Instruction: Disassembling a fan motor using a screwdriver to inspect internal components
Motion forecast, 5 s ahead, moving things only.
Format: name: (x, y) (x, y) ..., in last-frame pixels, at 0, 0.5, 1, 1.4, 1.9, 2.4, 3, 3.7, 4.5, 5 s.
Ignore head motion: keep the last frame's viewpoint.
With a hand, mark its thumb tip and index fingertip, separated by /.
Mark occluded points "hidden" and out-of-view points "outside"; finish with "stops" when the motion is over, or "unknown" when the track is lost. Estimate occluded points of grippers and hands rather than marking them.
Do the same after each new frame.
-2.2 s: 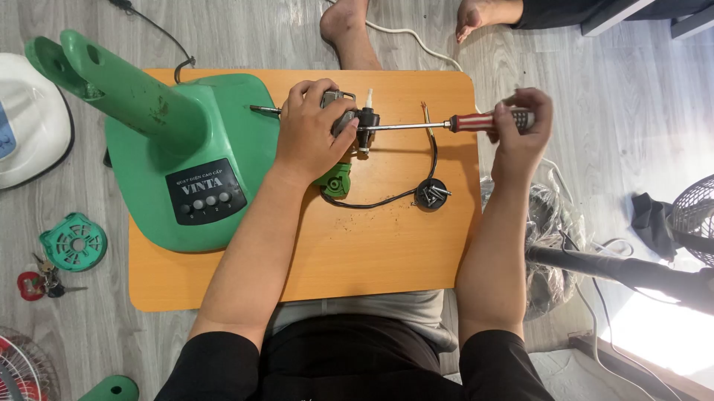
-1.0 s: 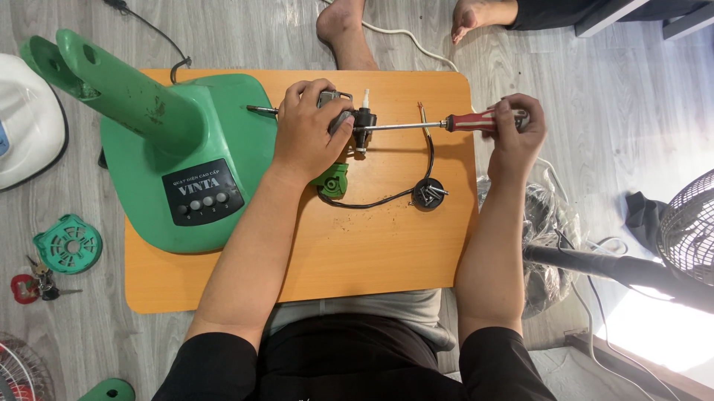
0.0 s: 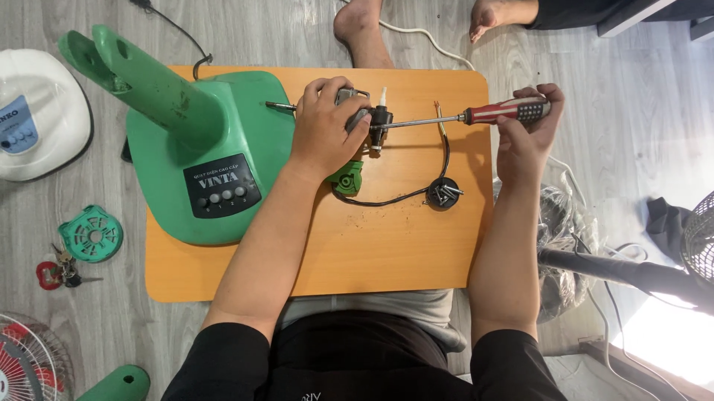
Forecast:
red flag-pattern screwdriver: (466, 116) (465, 118) (462, 120) (404, 162) (405, 163) (419, 155) (434, 146) (453, 142) (446, 148) (460, 142)
left hand: (366, 119)/(368, 108) (366, 120)/(366, 110) (366, 118)/(366, 106) (368, 117)/(367, 107) (367, 119)/(366, 107) (360, 121)/(361, 113) (353, 128)/(360, 85) (372, 128)/(352, 83) (359, 137)/(351, 99) (326, 173)/(323, 154)
right hand: (500, 110)/(544, 90) (518, 107)/(541, 94) (515, 112)/(552, 84) (447, 114)/(459, 107) (406, 180)/(414, 153) (425, 165)/(427, 146) (439, 160)/(446, 138) (457, 155)/(462, 138) (450, 161)/(457, 143) (466, 154)/(473, 135)

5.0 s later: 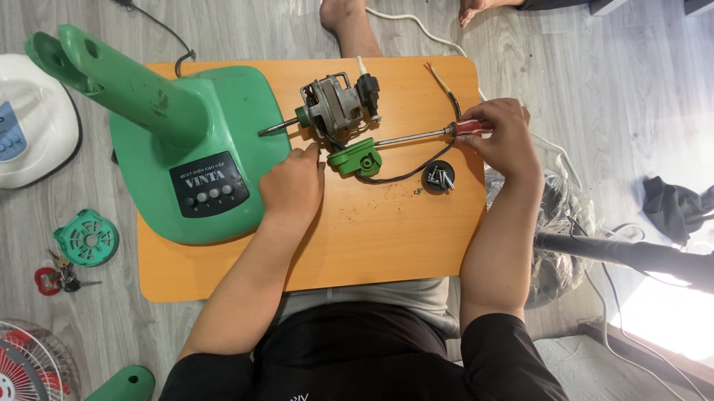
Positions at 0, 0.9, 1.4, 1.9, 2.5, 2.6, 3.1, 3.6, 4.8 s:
red flag-pattern screwdriver: (452, 130) (463, 93) (472, 77) (462, 77) (460, 75) (461, 74) (456, 74) (465, 73) (466, 79)
fan motor with green bracket and cable: (334, 107) (334, 107) (334, 107) (348, 105) (342, 100) (343, 97) (355, 101) stops
green VINTA fan base: (194, 144) (194, 144) (194, 144) (194, 144) (194, 144) (194, 144) (194, 144) (194, 144) (7, 251)
left hand: (318, 169)/(315, 150) (400, 219)/(394, 216) (372, 152)/(364, 130) (364, 134)/(343, 72) (329, 131)/(353, 71) (326, 129)/(355, 69) (364, 146)/(371, 66) (214, 135)/(163, 157) outside
right hand: (460, 142)/(466, 123) (458, 106)/(475, 91) (471, 90)/(477, 84) (467, 90)/(463, 84) (462, 90)/(459, 87) (462, 89)/(459, 86) (458, 89)/(455, 88) (474, 87)/(467, 85) (471, 94)/(467, 89)

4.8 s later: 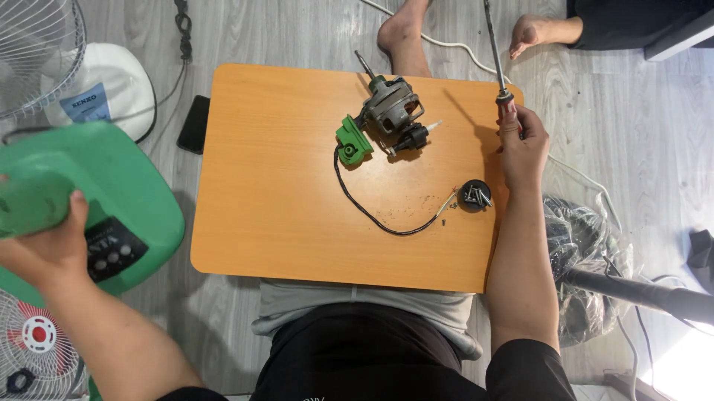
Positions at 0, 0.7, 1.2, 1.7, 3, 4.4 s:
red flag-pattern screwdriver: (504, 98) (499, 94) (497, 96) (496, 92) (447, 109) (446, 129)
fan motor with green bracket and cable: (390, 110) (390, 110) (390, 110) (390, 110) (341, 109) (342, 113)
green VINTA fan base: (80, 209) (177, 290) (182, 289) (176, 275) stops
left hand: (70, 199)/(13, 184) (180, 281)/(150, 264) (181, 282)/(161, 281) (164, 273)/(134, 278) (363, 156)/(357, 112) (357, 158)/(359, 118)
right hand: (508, 113)/(505, 109) (504, 107)/(499, 106) (501, 108)/(497, 106) (496, 112)/(498, 103) (471, 136)/(487, 121) (504, 116)/(512, 112)

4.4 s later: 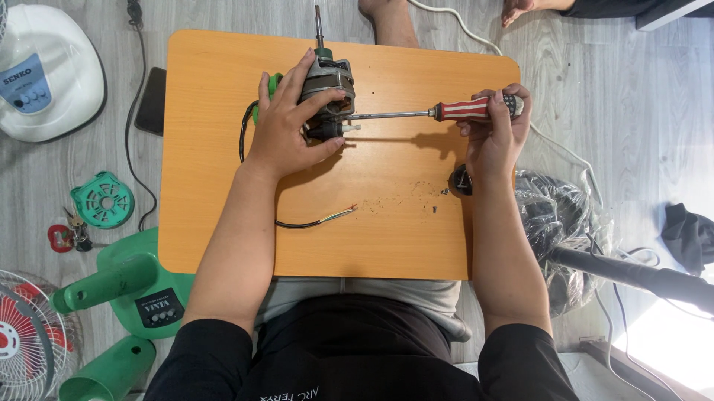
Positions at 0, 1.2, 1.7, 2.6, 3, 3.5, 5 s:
right hand: (500, 97)/(509, 92) (502, 98)/(512, 92) (502, 99)/(512, 92) (477, 119)/(516, 84) (499, 105)/(503, 90) (504, 99)/(496, 99) (525, 111)/(526, 81)

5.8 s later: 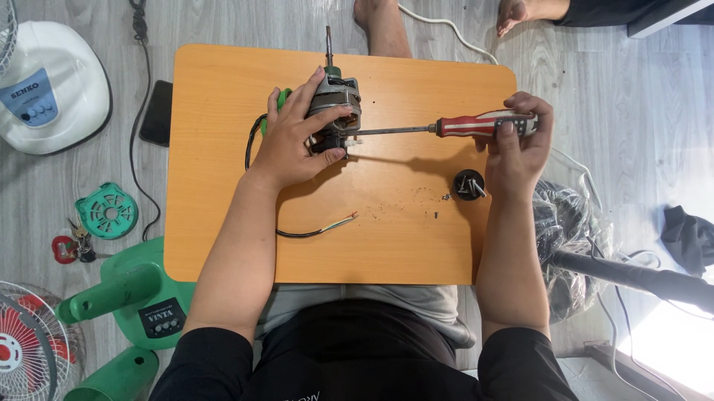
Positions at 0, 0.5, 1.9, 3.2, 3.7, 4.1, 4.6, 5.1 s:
right hand: (503, 124)/(523, 107) (498, 116)/(516, 95) (497, 126)/(518, 117) (495, 117)/(510, 99) (485, 128)/(516, 93) (479, 124)/(519, 102) (487, 124)/(532, 93) (500, 114)/(522, 100)

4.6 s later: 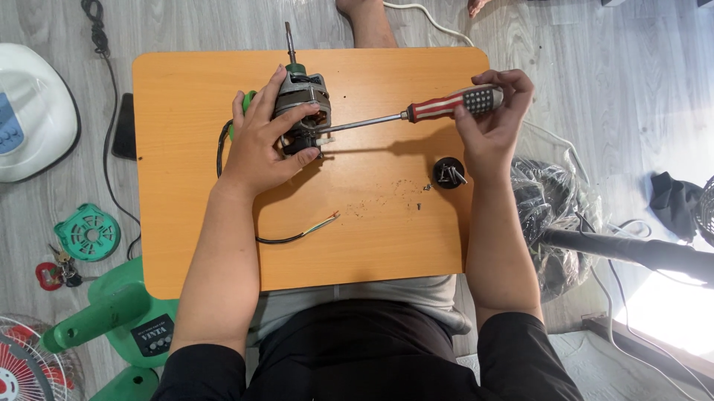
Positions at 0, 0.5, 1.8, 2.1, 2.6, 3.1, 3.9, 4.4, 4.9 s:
red flag-pattern screwdriver: (411, 114) (412, 119) (413, 118) (413, 117) (412, 120) (412, 120) (410, 122) (391, 140) (391, 140)
left hand: (325, 153)/(319, 111) (328, 153)/(321, 111) (327, 153)/(321, 111) (326, 153)/(321, 112) (316, 146)/(314, 126) (316, 148)/(313, 135) (313, 143)/(310, 134) stops
right hand: (460, 110)/(501, 74) (472, 99)/(493, 82) (458, 106)/(489, 86) (455, 119)/(493, 84) (460, 125)/(492, 86) (454, 118)/(499, 87) (466, 102)/(481, 93) (445, 106)/(459, 92) (448, 100)/(456, 93)

